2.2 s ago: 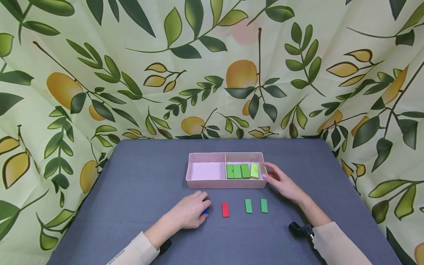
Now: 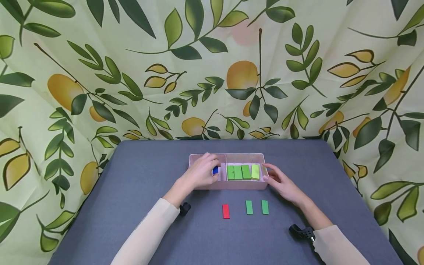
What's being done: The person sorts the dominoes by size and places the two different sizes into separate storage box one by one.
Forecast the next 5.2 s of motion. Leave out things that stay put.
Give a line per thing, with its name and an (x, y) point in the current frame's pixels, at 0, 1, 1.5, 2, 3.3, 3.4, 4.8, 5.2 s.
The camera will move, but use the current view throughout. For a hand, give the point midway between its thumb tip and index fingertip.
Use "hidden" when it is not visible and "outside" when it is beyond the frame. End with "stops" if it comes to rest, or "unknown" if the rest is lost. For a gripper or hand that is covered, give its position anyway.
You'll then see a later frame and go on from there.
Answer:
small red domino: (226, 211) (226, 211) (226, 211) (226, 211) (228, 215) (228, 215) (223, 192) (219, 187)
left hand: (220, 171) (226, 173) (225, 169) (226, 174) (232, 220) (231, 221) (225, 203) (221, 190)

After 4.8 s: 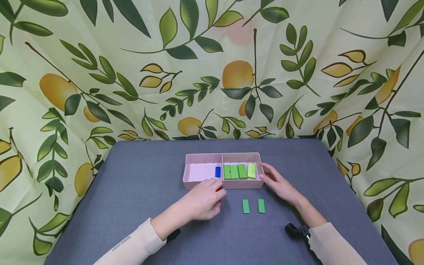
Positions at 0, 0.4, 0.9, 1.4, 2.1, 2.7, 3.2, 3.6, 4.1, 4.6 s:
small red domino: (219, 191) (216, 186) (213, 174) stops
left hand: (222, 203) (217, 190) (216, 175) (215, 170) (215, 173) (218, 171) (221, 171) (229, 180) (246, 198) (252, 212)

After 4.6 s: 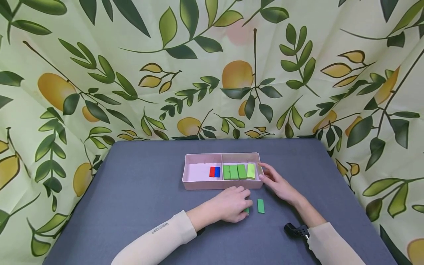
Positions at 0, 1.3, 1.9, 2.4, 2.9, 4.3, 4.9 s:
small green domino: (246, 209) hidden hidden (216, 184) (209, 172) stops
left hand: (252, 212) (245, 216) (231, 203) (218, 186) (212, 173) (214, 170) (224, 171)

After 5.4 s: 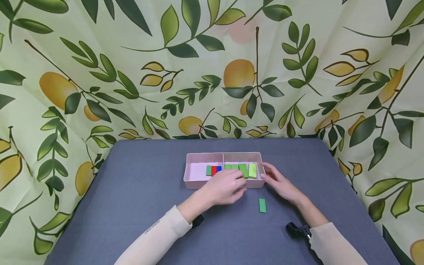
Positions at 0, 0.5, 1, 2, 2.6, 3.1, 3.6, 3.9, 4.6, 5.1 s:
small green domino: (262, 205) (262, 205) (264, 204) (255, 212) (244, 209) (234, 201) (221, 190) (214, 174) (204, 169) (204, 169)
left hand: (247, 190) (261, 206) (268, 217) (259, 218) (248, 212) (238, 203) (224, 191) (216, 183) (207, 171) (207, 172)

